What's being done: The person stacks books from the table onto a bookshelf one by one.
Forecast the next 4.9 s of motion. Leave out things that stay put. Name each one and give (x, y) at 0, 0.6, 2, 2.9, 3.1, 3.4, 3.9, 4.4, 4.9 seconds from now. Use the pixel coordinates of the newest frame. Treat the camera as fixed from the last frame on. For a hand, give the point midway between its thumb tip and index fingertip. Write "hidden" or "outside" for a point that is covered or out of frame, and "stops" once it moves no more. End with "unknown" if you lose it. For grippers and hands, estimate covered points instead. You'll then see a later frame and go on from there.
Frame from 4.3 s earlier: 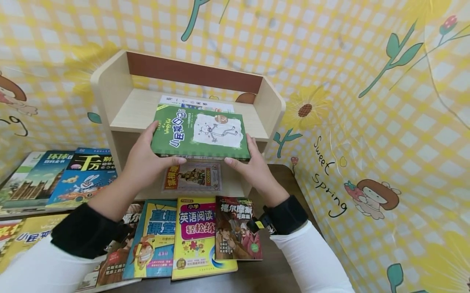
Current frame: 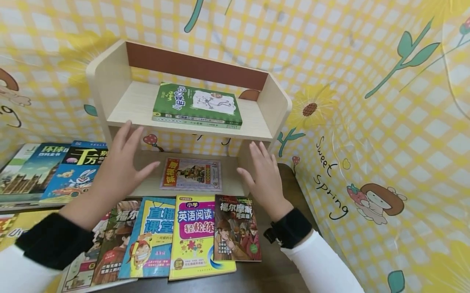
brown Sherlock Holmes book: (237, 228) (237, 228) (233, 228) (228, 229) (228, 229) (229, 229) (230, 232) (212, 246) (203, 255)

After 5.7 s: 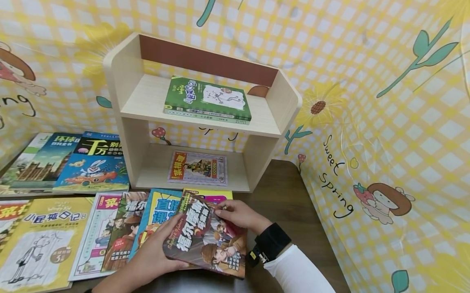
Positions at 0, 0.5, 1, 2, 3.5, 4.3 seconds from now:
brown Sherlock Holmes book: (206, 233) (200, 217) (196, 208) (195, 206) (199, 185) (198, 189)
left hand: (181, 233) (168, 218) (162, 211) (161, 210) (173, 187) (173, 191)
right hand: (209, 210) (225, 196) (224, 197) (220, 208) (217, 191) (212, 195)

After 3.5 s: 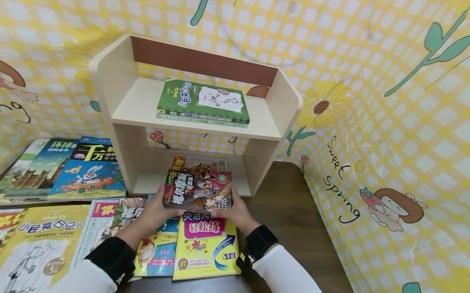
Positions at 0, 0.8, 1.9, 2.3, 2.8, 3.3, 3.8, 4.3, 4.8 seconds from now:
brown Sherlock Holmes book: (198, 190) (197, 193) (199, 177) (198, 173) (197, 171) stops
left hand: (171, 193) (170, 196) (169, 188) (167, 185) (166, 183) (167, 181) (167, 178) (167, 178) (161, 178)
right hand: (216, 196) (211, 199) (212, 188) (213, 185) (212, 183) stops

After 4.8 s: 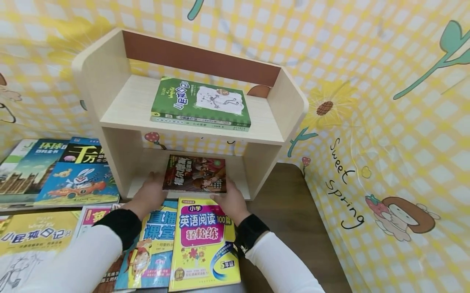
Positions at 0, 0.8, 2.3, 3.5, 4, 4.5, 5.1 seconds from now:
brown Sherlock Holmes book: (195, 173) (188, 208) stops
yellow English reading workbook: (203, 241) (203, 241) (205, 237) (203, 229) (199, 224) (199, 232) (202, 248)
left hand: (157, 181) (159, 224) (180, 230) (179, 223) (169, 222) (162, 222) (154, 226)
right hand: (212, 184) (225, 232) (230, 255) (227, 227) (224, 228) (226, 226) (227, 230)

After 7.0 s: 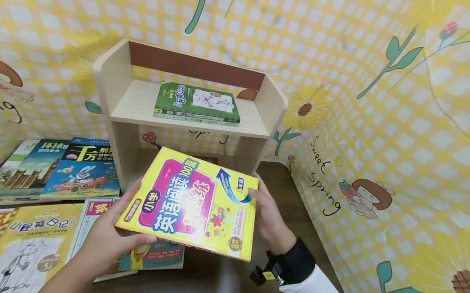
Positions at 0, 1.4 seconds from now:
yellow English reading workbook: (190, 203) (193, 127)
left hand: (143, 203) (145, 133)
right hand: (244, 179) (237, 146)

